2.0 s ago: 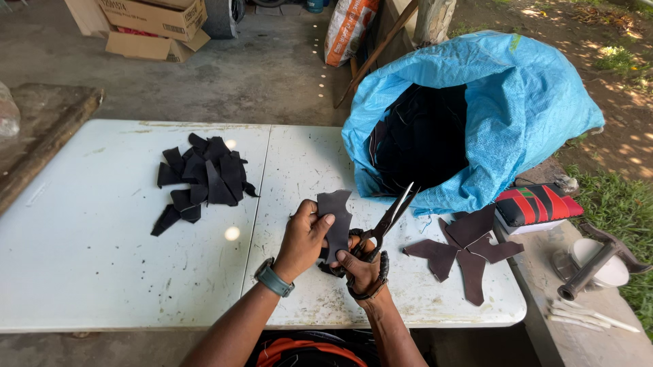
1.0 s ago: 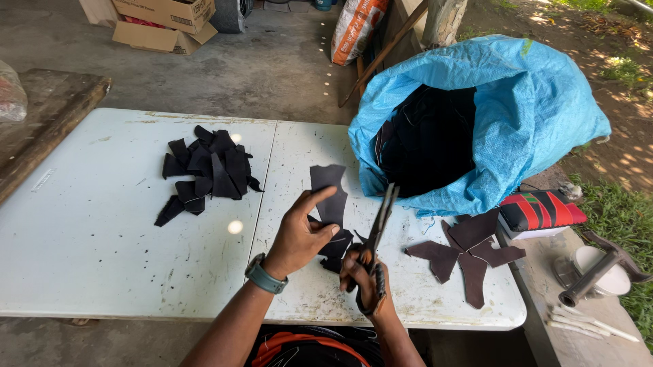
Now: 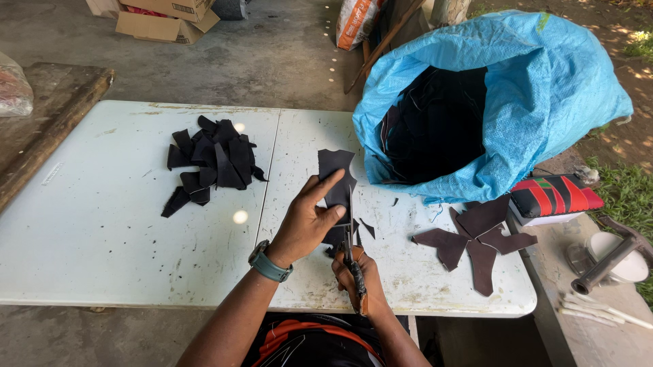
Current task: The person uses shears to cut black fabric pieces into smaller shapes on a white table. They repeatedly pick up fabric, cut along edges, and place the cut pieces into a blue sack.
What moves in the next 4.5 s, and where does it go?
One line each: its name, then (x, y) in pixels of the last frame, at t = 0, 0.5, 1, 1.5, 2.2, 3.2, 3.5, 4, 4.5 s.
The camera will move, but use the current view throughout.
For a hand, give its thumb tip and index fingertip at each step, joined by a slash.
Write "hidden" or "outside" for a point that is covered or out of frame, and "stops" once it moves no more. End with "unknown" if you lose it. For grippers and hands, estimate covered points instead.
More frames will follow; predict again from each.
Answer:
large metal shears: (350, 245) (348, 247) (354, 244) (361, 249) (366, 249) (404, 246) (423, 247) (424, 251) (416, 247)
notched black fabric piece: (336, 188) (335, 188) (341, 203) (349, 215) (350, 226) (261, 157) (241, 163) stops
tapered black fabric piece: hidden hidden hidden hidden hidden (338, 229) (338, 229) (337, 232) (331, 210)
left hand: (345, 208)/(344, 169) (341, 210)/(341, 173) (348, 227)/(346, 190) (359, 242)/(357, 204) (361, 242)/(360, 202) (273, 165)/(256, 127) (283, 201)/(279, 196) (344, 212)/(343, 215) (325, 225)/(321, 209)
right hand: (335, 264)/(336, 265) (333, 263)/(336, 269) (336, 261)/(338, 266) (342, 261)/(342, 268) (346, 262)/(346, 277) (370, 267)/(373, 267) (393, 261)/(394, 265) (391, 263)/(393, 265) (385, 261)/(386, 263)

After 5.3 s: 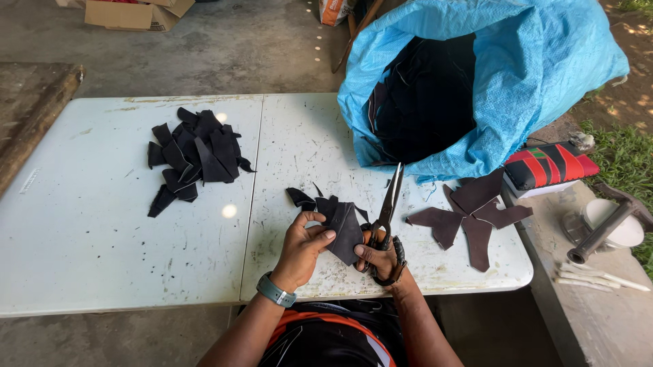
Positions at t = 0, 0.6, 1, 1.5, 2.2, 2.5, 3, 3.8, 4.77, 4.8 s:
large metal shears: (384, 222) (382, 222) (374, 226) (367, 228) (388, 220) (385, 216) (380, 214) (344, 226) (356, 234) (356, 234)
tapered black fabric piece: (344, 232) (341, 230) (338, 238) (334, 251) (337, 230) (335, 233) (336, 242) (325, 170) (339, 206) (340, 206)
left hand: (331, 234)/(324, 221) (329, 235)/(321, 217) (330, 234)/(315, 205) (316, 230)/(318, 203) (330, 246)/(328, 226) (333, 254)/(325, 223) (331, 260)/(331, 220) (332, 198)/(329, 172) (345, 232)/(344, 199) (346, 234)/(345, 202)
right hand: (356, 247)/(361, 243) (354, 244)/(358, 241) (351, 251)/(354, 246) (349, 258)/(353, 253) (353, 239)/(354, 236) (351, 238)/(354, 234) (351, 239)/(355, 233) (330, 259)/(334, 250) (337, 249)/(337, 254) (339, 247)/(337, 251)

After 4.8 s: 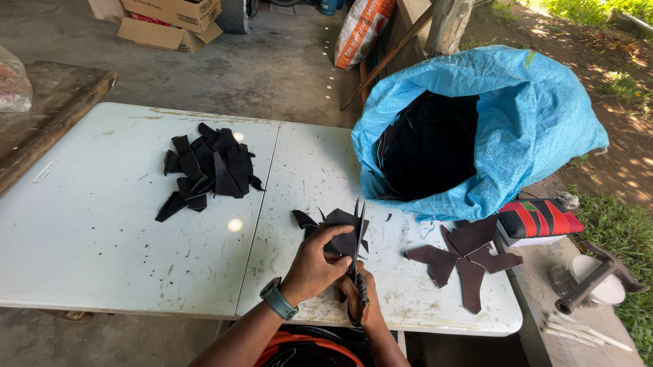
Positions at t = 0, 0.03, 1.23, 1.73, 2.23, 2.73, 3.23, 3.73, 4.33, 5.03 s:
large metal shears: (356, 261) (356, 261) (342, 265) (348, 263) (352, 261) (355, 264) (371, 263) (392, 271) (373, 260) (399, 227)
tapered black fabric piece: (345, 231) (345, 232) (329, 209) (340, 215) (346, 228) (346, 245) (302, 202) (203, 171) stops
long wavy black fabric piece: hidden hidden hidden hidden hidden hidden (329, 243) (329, 243) (344, 195) (340, 253)
left hand: (348, 257)/(350, 226) (349, 259)/(351, 228) (331, 222)/(331, 200) (343, 227)/(345, 205) (351, 241)/(353, 219) (352, 248)/(355, 226) (300, 196)/(299, 176) (321, 238)/(322, 223) (327, 191)/(324, 185) (333, 261)/(322, 238)
right hand: (338, 273)/(337, 279) (339, 272)/(337, 276) (327, 283)/(328, 281) (332, 281)/(336, 291) (335, 276)/(338, 286) (337, 277)/(339, 285) (351, 269)/(355, 284) (375, 274)/(375, 284) (357, 272)/(357, 274) (358, 237)/(364, 233)

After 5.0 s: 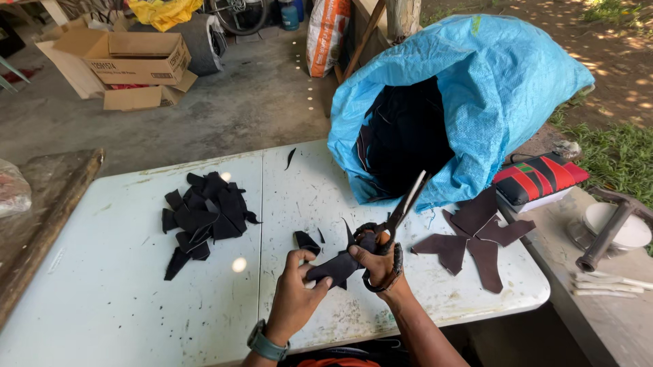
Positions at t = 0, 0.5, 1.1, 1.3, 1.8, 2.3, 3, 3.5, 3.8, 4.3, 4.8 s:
large metal shears: (390, 227) (407, 224) (367, 253) (366, 255) (377, 262) (351, 288) (343, 280) (343, 280) stops
long wavy black fabric piece: (336, 268) (333, 284) (325, 266) (325, 268) (298, 233) (288, 213) (303, 218) (303, 221) (305, 220) (315, 233) (321, 242)
left hand: (332, 278)/(316, 258) (334, 282)/(324, 280) (327, 261)/(326, 238) (326, 264)/(331, 233) (301, 237)/(293, 200) (294, 221)/(281, 177) (309, 228)/(299, 183) (310, 228)/(300, 184) (311, 229)/(301, 184) (321, 242)/(312, 196) (326, 254)/(318, 206)
right hand: (352, 247)/(358, 241) (373, 244)/(381, 235) (340, 285)/(345, 274) (339, 287)/(344, 275) (362, 280)/(360, 279) (344, 311)/(342, 305) (334, 307)/(339, 304) (338, 308)/(347, 313) (337, 308)/(346, 316) (339, 305)/(342, 306) (336, 300)/(341, 305)

